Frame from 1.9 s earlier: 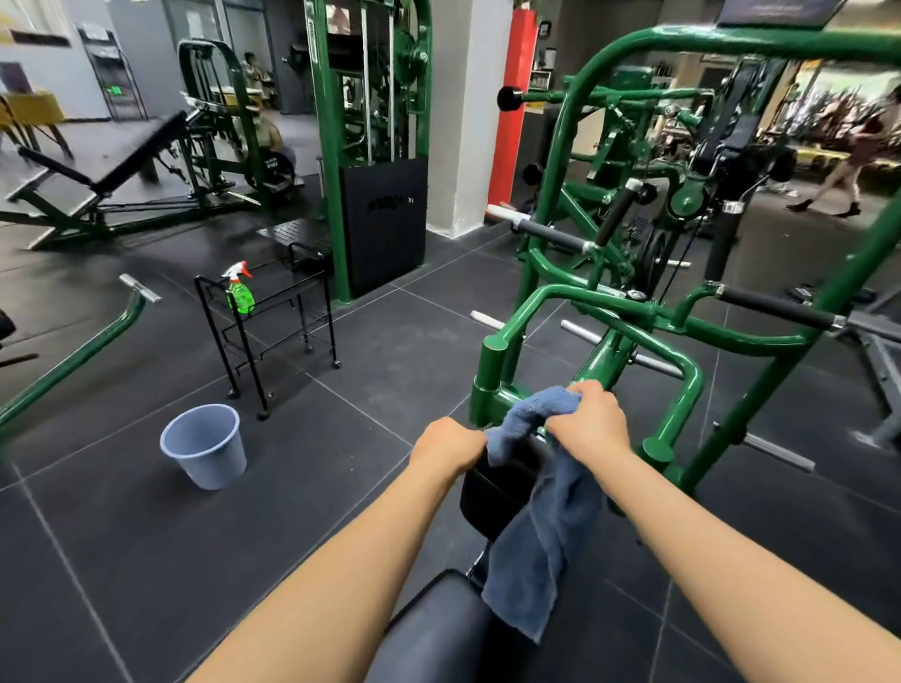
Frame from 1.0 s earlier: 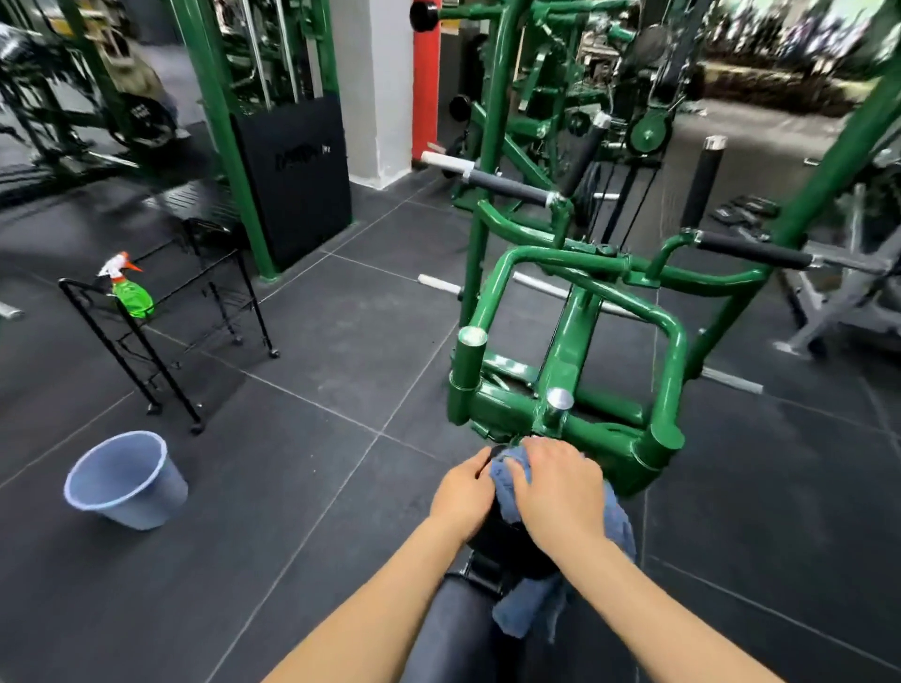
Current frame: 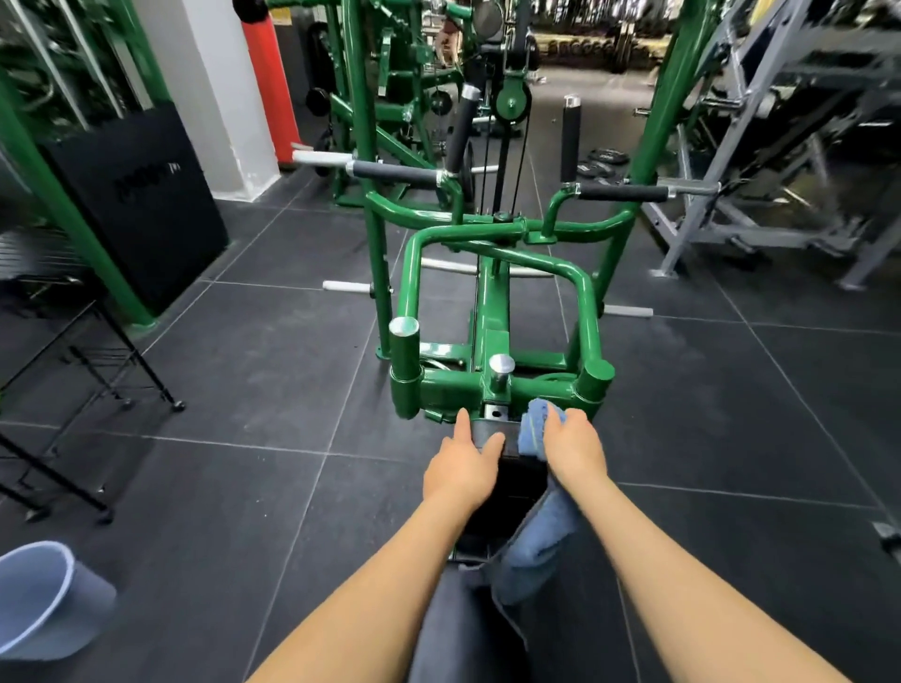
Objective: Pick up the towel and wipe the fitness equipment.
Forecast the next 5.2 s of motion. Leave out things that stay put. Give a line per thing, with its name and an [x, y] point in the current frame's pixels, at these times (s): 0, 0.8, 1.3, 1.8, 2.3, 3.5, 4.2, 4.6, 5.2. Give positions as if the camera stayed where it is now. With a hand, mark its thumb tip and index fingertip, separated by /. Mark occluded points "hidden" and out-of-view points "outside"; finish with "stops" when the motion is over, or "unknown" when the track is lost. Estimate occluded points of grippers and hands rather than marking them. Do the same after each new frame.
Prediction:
blue towel: [542, 521] [525, 551] [557, 574] [547, 627] [527, 628] [553, 538] [549, 548] [565, 474] [509, 536]
left hand: [496, 431]/[459, 405] [493, 428]/[459, 403] [516, 544]/[567, 578] [533, 601]/[555, 616] [508, 534]/[526, 565] [535, 476]/[527, 427] [536, 475]/[530, 424] [500, 520]/[490, 500] [472, 536]/[490, 537]
right hand: [557, 406]/[563, 423] [538, 429]/[562, 432] [570, 516]/[555, 532] [567, 523]/[553, 586] [510, 616]/[515, 568] [565, 440]/[555, 444] [566, 489]/[593, 459] [518, 501]/[533, 459] [516, 547]/[494, 529]

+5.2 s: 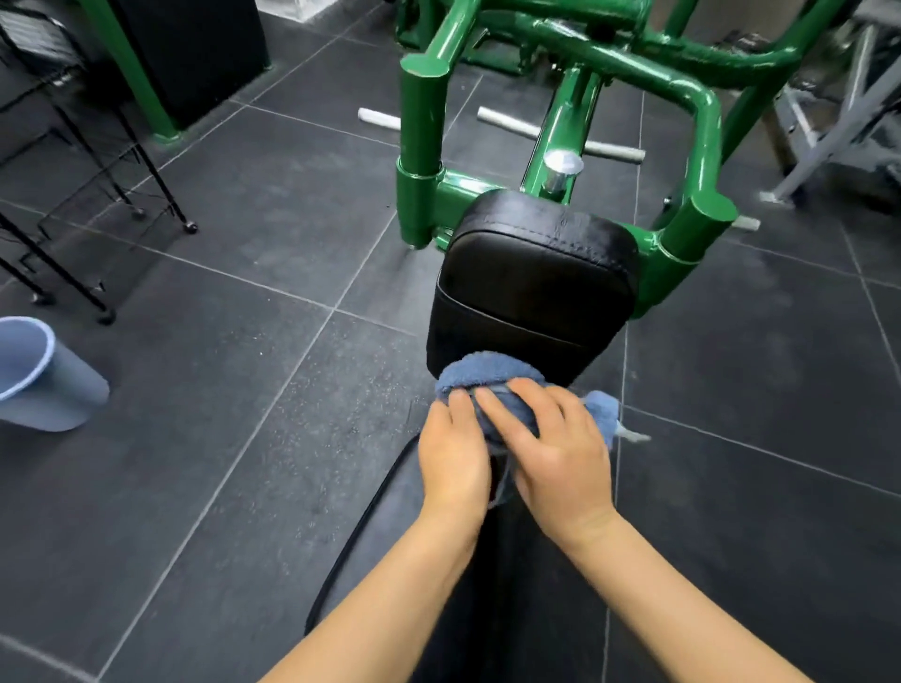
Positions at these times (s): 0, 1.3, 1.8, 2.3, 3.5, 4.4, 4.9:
blue towel: [510, 394] [514, 392] [419, 308] [519, 300] [492, 396] [533, 416] [602, 348]
left hand: [456, 384]/[482, 395] [415, 368]/[426, 385] [389, 216]/[430, 230] [381, 269]/[411, 290] [373, 352]/[411, 386] [497, 260]/[488, 196] [471, 296]/[499, 215]
right hand: [517, 410]/[489, 376] [426, 372]/[418, 359] [444, 212]/[437, 171] [399, 284]/[409, 236] [407, 398]/[397, 357] [524, 275]/[519, 222] [518, 235]/[505, 212]

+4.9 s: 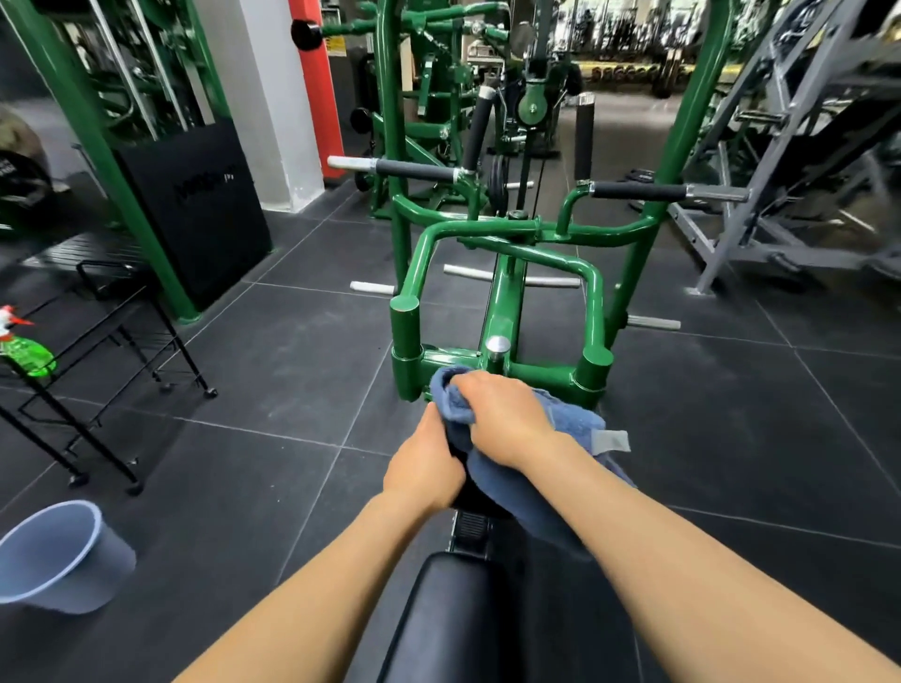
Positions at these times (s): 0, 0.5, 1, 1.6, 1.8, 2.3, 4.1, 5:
blue towel: [528, 472] [517, 482] [537, 513] [529, 513] [517, 535] [479, 546] [400, 553] [438, 472]
left hand: [450, 453]/[460, 403] [486, 475]/[488, 399] [509, 491]/[497, 421] [515, 535]/[525, 538] [496, 540]/[502, 538] [453, 541]/[464, 527] [384, 521]/[374, 502] [438, 397]/[444, 396]
right hand: [472, 413]/[462, 404] [532, 444]/[529, 400] [541, 467]/[550, 444] [539, 487]/[537, 469] [533, 495]/[527, 484] [511, 513]/[492, 515] [425, 522]/[429, 517] [507, 385]/[517, 370]

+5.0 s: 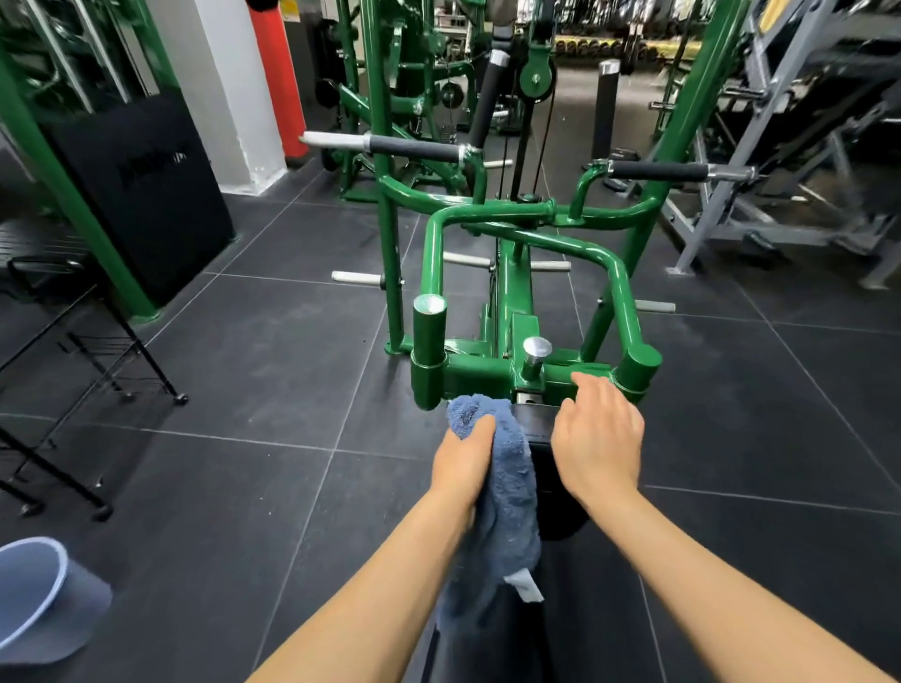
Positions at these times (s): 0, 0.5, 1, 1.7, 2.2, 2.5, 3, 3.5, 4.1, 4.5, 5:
blue towel: [500, 507] [492, 534] [463, 479] [490, 439] [548, 446] [514, 441] [482, 404] [452, 477] [448, 485] [481, 487] [580, 479]
left hand: [492, 419]/[495, 416] [481, 468]/[486, 467] [540, 416]/[517, 399] [595, 447]/[590, 400] [602, 390]/[581, 365] [525, 437]/[494, 365] [464, 398]/[487, 369] [464, 464]/[468, 458] [457, 448]/[459, 437] [479, 462]/[470, 454] [537, 401]/[525, 408]
right hand: [573, 402]/[576, 382] [573, 400]/[568, 383] [576, 403]/[576, 366] [593, 389]/[597, 379] [579, 370]/[579, 360] [542, 371]/[561, 379] [509, 376]/[513, 390] [457, 444]/[493, 442] [467, 437]/[483, 416] [544, 425]/[518, 419] [599, 384]/[576, 363]

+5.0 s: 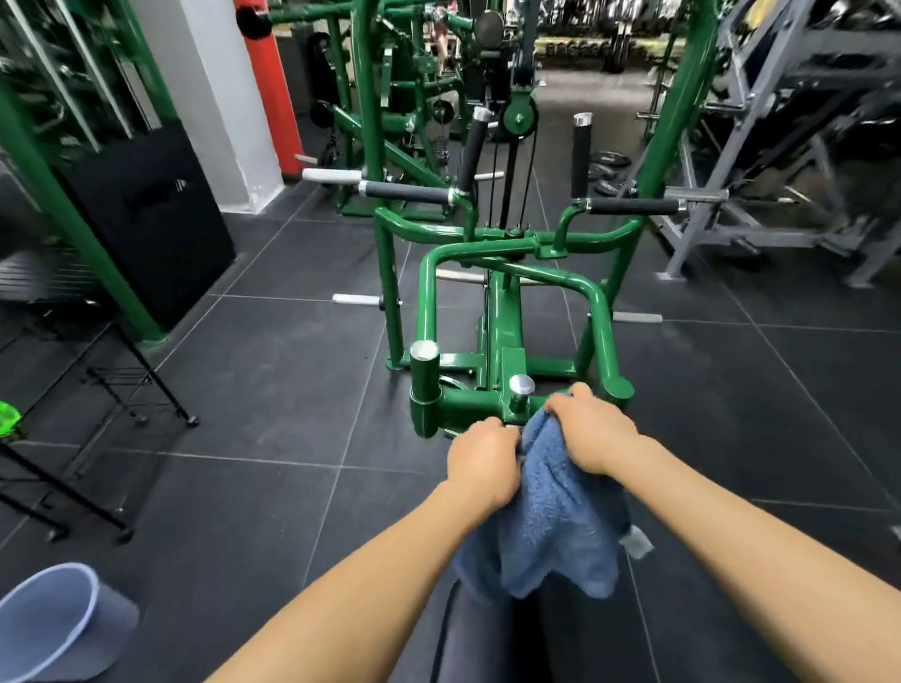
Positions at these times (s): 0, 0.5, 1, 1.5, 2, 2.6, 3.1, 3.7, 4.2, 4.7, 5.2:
blue towel: [556, 514] [589, 508] [583, 513] [588, 515] [594, 514] [591, 542] [569, 581] [481, 589] [427, 580] [318, 539] [70, 543]
left hand: [519, 447]/[509, 451] [549, 461]/[578, 453] [520, 460]/[507, 440] [542, 467]/[530, 425] [548, 474]/[533, 429] [549, 466]/[532, 429] [530, 483]/[491, 431] [440, 484]/[448, 471] [405, 525]/[418, 528] [302, 526]/[295, 532] [18, 513]/[2, 526]
right hand: [571, 430]/[553, 408] [592, 430]/[607, 424] [544, 430]/[553, 441] [556, 437]/[550, 446] [592, 452]/[562, 454] [604, 505]/[567, 458] [594, 531]/[585, 488] [505, 568]/[513, 553] [441, 573]/[438, 560] [314, 523]/[315, 491] [107, 517]/[116, 493]

